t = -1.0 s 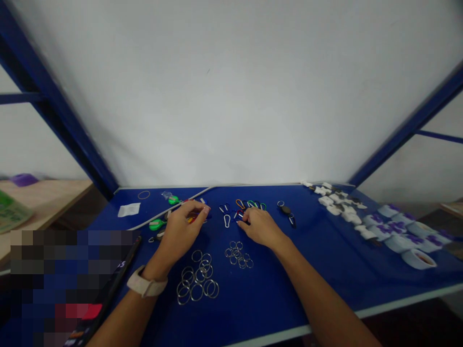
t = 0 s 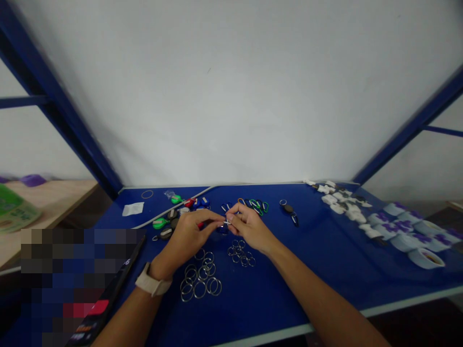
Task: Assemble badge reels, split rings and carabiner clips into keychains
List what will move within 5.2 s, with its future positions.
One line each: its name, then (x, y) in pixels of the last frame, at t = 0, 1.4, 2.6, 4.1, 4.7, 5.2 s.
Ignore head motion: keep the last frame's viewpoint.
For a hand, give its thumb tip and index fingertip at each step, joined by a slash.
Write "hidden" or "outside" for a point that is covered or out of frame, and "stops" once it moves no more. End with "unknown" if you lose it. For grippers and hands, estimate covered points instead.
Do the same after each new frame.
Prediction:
blue badge reel: (219, 228) (220, 227) (221, 227) hidden hidden (224, 220)
left hand: (223, 222)/(226, 223) (220, 219)/(226, 216) (219, 220)/(225, 218) (216, 223)/(222, 222) (216, 224)/(220, 226) (219, 216)/(225, 212)
right hand: (226, 215)/(229, 219) (226, 222)/(224, 225) (227, 225)/(227, 229) (225, 226)/(225, 231) (223, 227)/(224, 232) (230, 218)/(231, 219)

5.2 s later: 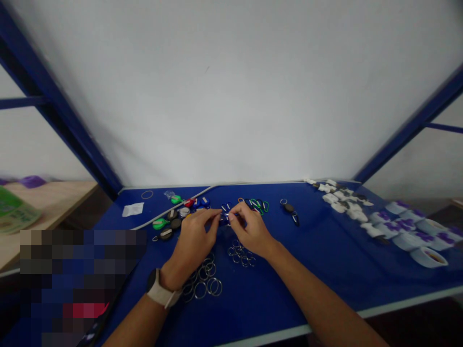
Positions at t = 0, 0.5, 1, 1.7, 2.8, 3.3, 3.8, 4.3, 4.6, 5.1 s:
blue badge reel: (224, 220) (235, 220) (242, 212) hidden (305, 219) stops
blue carabiner clip: (227, 216) (238, 210) (244, 207) hidden (295, 211) stops
blue badge reel: (200, 210) (200, 210) (200, 210) (200, 210) (200, 210) (201, 211) (212, 206) (219, 215) (205, 211) (205, 212)
left hand: (218, 216)/(224, 212) (233, 225)/(233, 215) (238, 230)/(235, 220) (216, 210)/(218, 209) (162, 195)/(174, 200) (174, 196)/(172, 194) (211, 211)/(208, 202) (223, 221)/(221, 212) (214, 212)/(205, 209) (214, 216)/(214, 206)
right hand: (229, 218)/(230, 219) (241, 205)/(239, 209) (246, 200)/(244, 204) (308, 184)/(307, 189) (246, 195)/(245, 194) (201, 216)/(199, 209) (216, 201)/(215, 207) (228, 210)/(221, 214) (237, 233)/(237, 235) (243, 245)/(243, 245)

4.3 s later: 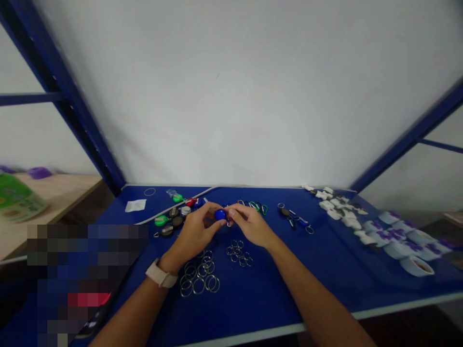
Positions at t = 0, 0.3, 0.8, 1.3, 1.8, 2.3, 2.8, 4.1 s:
blue badge reel: (221, 215) (208, 210) (207, 212) (205, 214) (211, 212) stops
small split ring: hidden (241, 243) (241, 243) (242, 243) (241, 244) (242, 243) (242, 242) (232, 217)
left hand: (225, 221)/(223, 212) (217, 212)/(208, 208) (216, 215)/(216, 206) (216, 211)/(217, 205) (219, 218)/(216, 206) (220, 219)/(219, 207) (220, 221)/(219, 206) (219, 218)/(212, 205)
right hand: (230, 210)/(223, 214) (237, 233)/(237, 235) (242, 246)/(242, 245) (242, 245)/(242, 243) (243, 241)/(242, 242) (244, 241)/(242, 241) (244, 244)/(242, 241) (234, 216)/(232, 216)

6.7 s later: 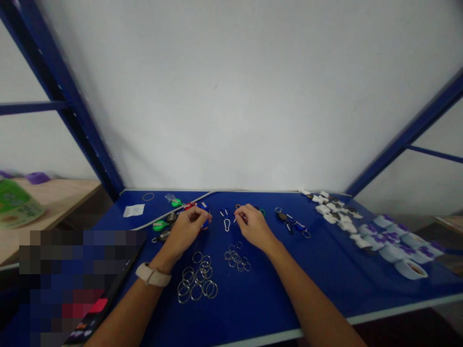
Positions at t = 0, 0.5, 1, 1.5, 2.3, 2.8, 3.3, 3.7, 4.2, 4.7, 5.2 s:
blue badge reel: (205, 225) (207, 222) (212, 225) (217, 231) (217, 235) (218, 237) (220, 231) (216, 229) (221, 225) (223, 229) (224, 231)
blue carabiner clip: (236, 220) (235, 222) (235, 222) (225, 223) (224, 224) (225, 224) (225, 222) (227, 222) (226, 219) hidden hidden
left hand: (211, 213)/(210, 218) (212, 214)/(212, 216) (214, 215)/(216, 217) (220, 221)/(220, 224) (221, 225)/(222, 227) (223, 227)/(224, 229) (220, 222)/(222, 223) (216, 220)/(220, 221) (221, 227)/(223, 218) (227, 232)/(229, 230) (230, 236)/(233, 234)
right hand: (237, 215)/(235, 217) (234, 224)/(237, 225) (236, 226)/(237, 226) (225, 223)/(226, 223) (223, 231)/(228, 236) (224, 234)/(225, 237) (224, 227)/(227, 235) (226, 221)/(232, 230) (230, 215)/(232, 224) (232, 214)/(235, 226) (235, 213)/(236, 223)

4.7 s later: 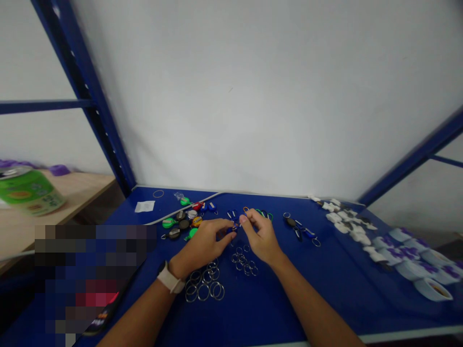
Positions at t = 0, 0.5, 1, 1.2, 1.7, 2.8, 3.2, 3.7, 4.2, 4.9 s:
blue badge reel: (231, 230) (233, 232) (233, 234) (234, 235) (231, 223) (226, 219) (225, 224) (224, 230) (219, 226) (209, 215)
left hand: (236, 234)/(238, 231) (239, 238)/(241, 236) (241, 236)/(246, 238) (241, 235)/(246, 237) (232, 218)/(236, 217) (233, 224)/(226, 217) (234, 227)/(227, 220) (235, 229)/(231, 237) (232, 223)/(230, 227) (220, 212)/(220, 212)
right hand: (242, 216)/(245, 228) (245, 215)/(245, 225) (247, 212)/(248, 224) (248, 211)/(248, 223) (247, 208)/(242, 214) (235, 217)/(231, 224) (232, 220)/(236, 225) (230, 225)/(234, 231) (235, 223)/(231, 224) (220, 254)/(217, 254)

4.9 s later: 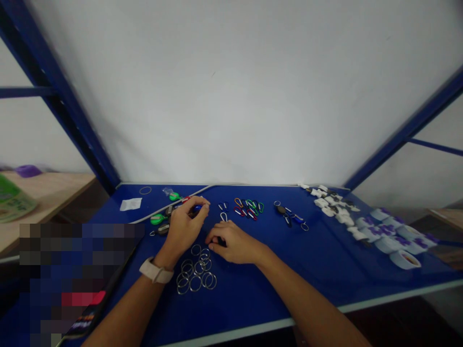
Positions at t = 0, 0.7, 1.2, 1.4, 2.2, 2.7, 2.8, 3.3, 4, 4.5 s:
blue badge reel: (197, 209) (198, 212) (200, 213) (204, 215) (211, 224) (213, 224) (213, 223) (209, 219) hidden hidden
large split ring: (205, 254) (208, 251) (220, 221) (222, 215) (221, 215) (221, 216) (221, 216) (223, 214) (223, 218) (223, 221)
left hand: (208, 205)/(209, 205) (210, 209)/(213, 208) (214, 210)/(215, 209) (218, 213)/(220, 213) (220, 213)/(222, 216) (221, 215)/(223, 221) (221, 216)/(223, 221) (220, 218)/(224, 219) (219, 220)/(224, 223) (219, 224)/(224, 227)
right hand: (211, 246)/(208, 247) (209, 244)/(209, 247) (220, 222)/(218, 222) (223, 216)/(220, 214) (222, 214)/(222, 212) (221, 218)/(219, 213) (221, 219)/(219, 213) (223, 214)/(225, 211) (223, 218)/(228, 216) (224, 221)/(230, 220)

